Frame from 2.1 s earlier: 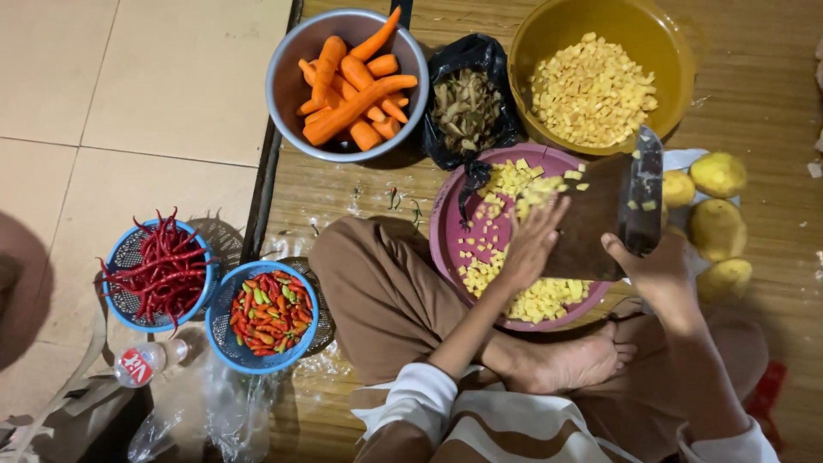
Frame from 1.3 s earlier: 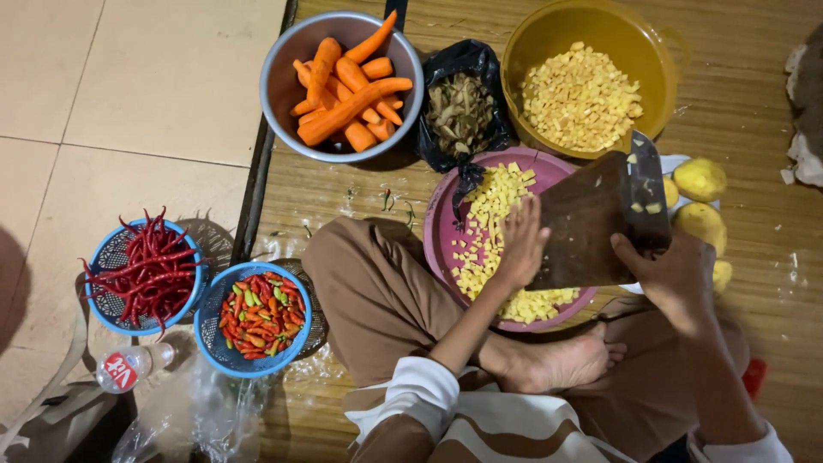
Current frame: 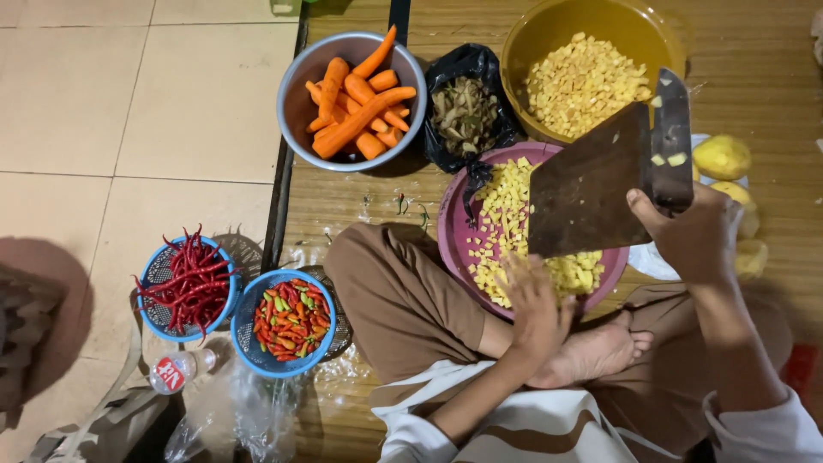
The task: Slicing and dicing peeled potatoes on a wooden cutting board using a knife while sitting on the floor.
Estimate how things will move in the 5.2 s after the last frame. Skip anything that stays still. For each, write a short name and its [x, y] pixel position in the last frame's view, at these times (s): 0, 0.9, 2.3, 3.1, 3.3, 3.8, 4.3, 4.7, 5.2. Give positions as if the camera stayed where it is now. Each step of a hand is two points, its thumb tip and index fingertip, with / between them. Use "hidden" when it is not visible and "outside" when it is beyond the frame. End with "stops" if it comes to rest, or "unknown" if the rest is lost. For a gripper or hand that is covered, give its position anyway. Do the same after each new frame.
dark wooden cutting board: [592, 183] [628, 179] [540, 197] [532, 211] stops
steel kitchen knife: [671, 148] [732, 139] [630, 181] [548, 233] [546, 233] [539, 237] [536, 232] [527, 240] [526, 239]
pile of diced potato: [512, 238] [546, 267] [550, 262] [528, 278] stops
left hand: [571, 295]/[535, 254] [509, 234]/[511, 215] [574, 300]/[580, 287] [505, 241]/[513, 229] [513, 236]/[512, 235] [518, 236]/[513, 237] [513, 235]/[511, 236] [512, 236]/[509, 236] [504, 240]/[506, 240]
right hand: [635, 197]/[653, 206] [686, 186]/[703, 181] [598, 212]/[605, 220] [559, 289]/[548, 247] [556, 292]/[549, 250] [553, 290]/[543, 251] [552, 284]/[539, 243] [544, 285]/[529, 250] [545, 284]/[530, 246]

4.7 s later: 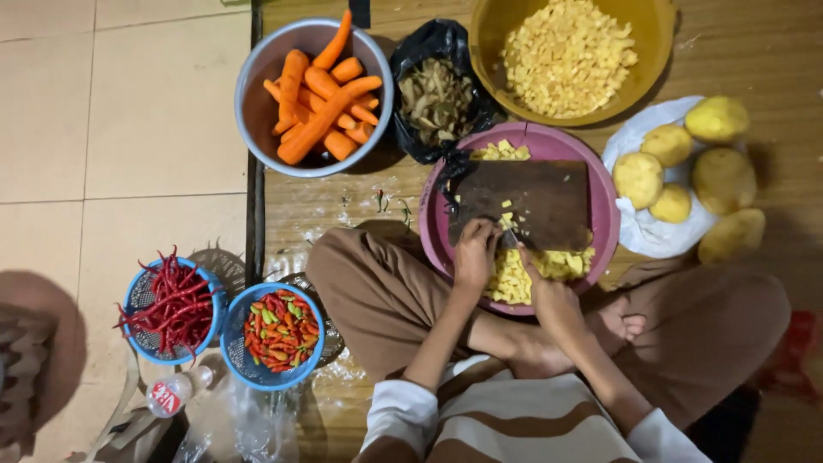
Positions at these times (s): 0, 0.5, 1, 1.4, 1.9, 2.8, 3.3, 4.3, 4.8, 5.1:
steel kitchen knife: [517, 240] [516, 239] [561, 256] [573, 261] [593, 273] [716, 297] [701, 303] [499, 215] [501, 224] [495, 215]
small peeled potato: [670, 203] [670, 203] [670, 203] [670, 203] [670, 203] [698, 205] [657, 231] [488, 229] stops
pile of diced potato: [518, 274] [518, 274] [518, 274] [541, 275] [547, 272] [540, 257] stops
left hand: [502, 235]/[499, 236] [494, 240]/[496, 240] [538, 227]/[531, 203] [540, 269]/[551, 247] [542, 278]/[555, 256] [703, 209]/[698, 196] [652, 261]/[672, 203] [483, 230]/[480, 219] stops
right hand: [537, 287]/[519, 250] [538, 286]/[520, 247] [571, 300]/[568, 261] [580, 302]/[575, 268] [603, 304]/[605, 266] [703, 312]/[737, 298] [684, 322]/[717, 299] [516, 261]/[518, 243] [515, 259]/[523, 254] [512, 261]/[519, 244]

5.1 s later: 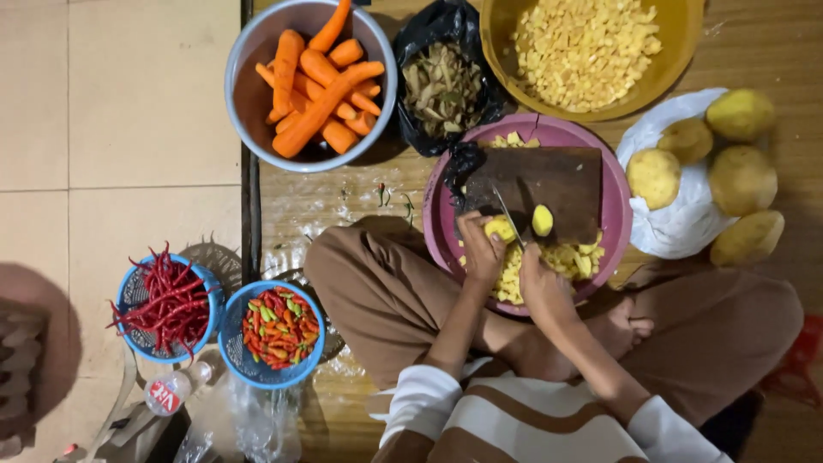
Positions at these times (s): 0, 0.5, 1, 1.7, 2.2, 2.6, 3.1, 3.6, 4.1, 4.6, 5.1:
right hand: [526, 269]/[533, 250] [523, 279]/[529, 257] [520, 253]/[527, 241] [514, 237]/[512, 252] [517, 253]/[523, 249] [512, 246]/[513, 258] [514, 273]/[517, 246] [519, 256]/[527, 243] [523, 262]/[529, 242] [524, 254]/[532, 244] [512, 266]/[517, 238]

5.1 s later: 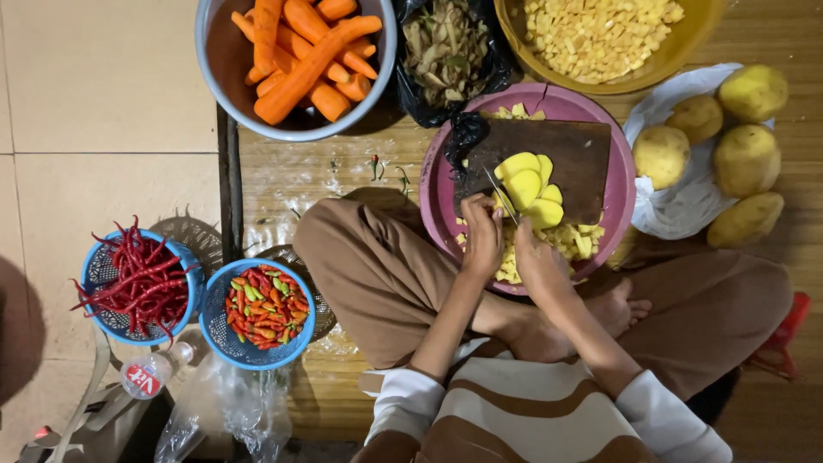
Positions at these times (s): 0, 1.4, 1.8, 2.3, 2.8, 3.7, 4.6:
steel kitchen knife: [504, 198] [596, 227] [596, 234] [541, 220] [534, 219] [512, 190] [508, 195]
small peeled potato: [502, 202] [538, 190] [523, 178] [488, 195] [499, 199] stops
left hand: [498, 209]/[494, 203] [551, 208]/[538, 171] [530, 188]/[519, 159] [511, 198]/[489, 188] [494, 226]/[479, 190] [492, 202]/[489, 184] [487, 190]/[483, 192]
right hand: [520, 248]/[525, 219] [591, 270]/[607, 255] [592, 277]/[608, 263] [565, 260]/[565, 251] [556, 260]/[549, 257] [529, 229]/[530, 213] [525, 240]/[526, 219]

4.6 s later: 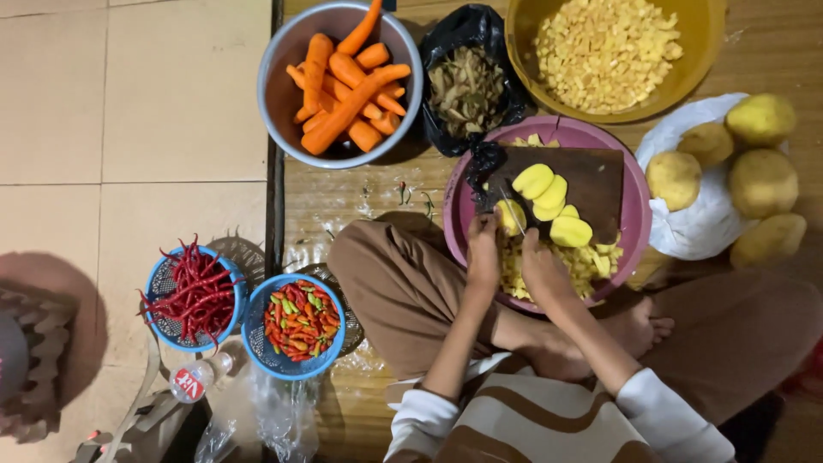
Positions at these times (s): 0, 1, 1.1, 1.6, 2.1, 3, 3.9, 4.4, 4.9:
steel kitchen knife: [516, 216] [504, 215] [504, 214] [500, 213] [510, 218] [547, 238] [527, 229] [518, 216] [518, 220]
left hand: [497, 212]/[495, 216] [505, 229]/[496, 213] [505, 227]/[498, 214] [503, 230]/[497, 219] [503, 233]/[495, 224] [513, 234]/[516, 199] [508, 232]/[495, 206] [508, 231]/[496, 217] [515, 233]/[497, 220]
right hand: [532, 256]/[535, 238] [525, 229]/[539, 237] [518, 253]/[528, 233] [512, 247]/[520, 232] [517, 251]/[529, 246] [552, 275]/[560, 272] [543, 274]/[537, 247] [538, 256]/[533, 236] [540, 263]/[535, 236]

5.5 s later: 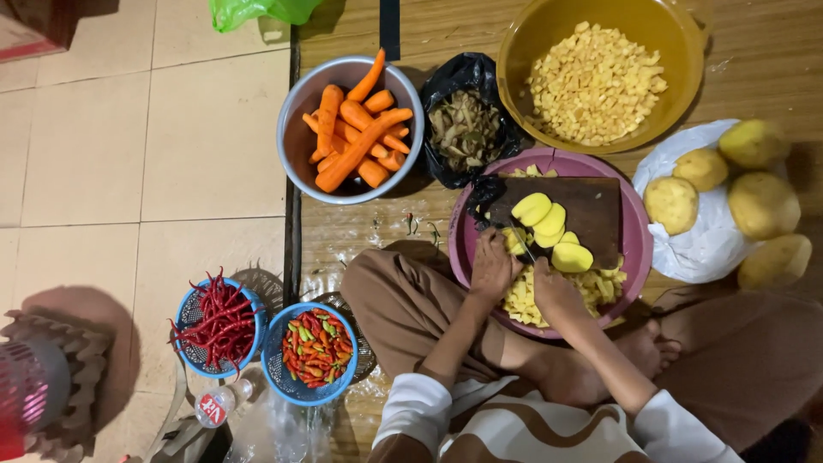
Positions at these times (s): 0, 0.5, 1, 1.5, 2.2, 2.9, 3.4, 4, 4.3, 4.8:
right hand: [541, 284]/[542, 261] [537, 266]/[541, 247] [549, 278]/[547, 263] [543, 273]/[547, 253] [529, 273]/[535, 254] [538, 271]/[539, 260] [533, 268]/[539, 250] [536, 266]/[536, 265] [530, 256]/[531, 266] [536, 271]/[540, 274]

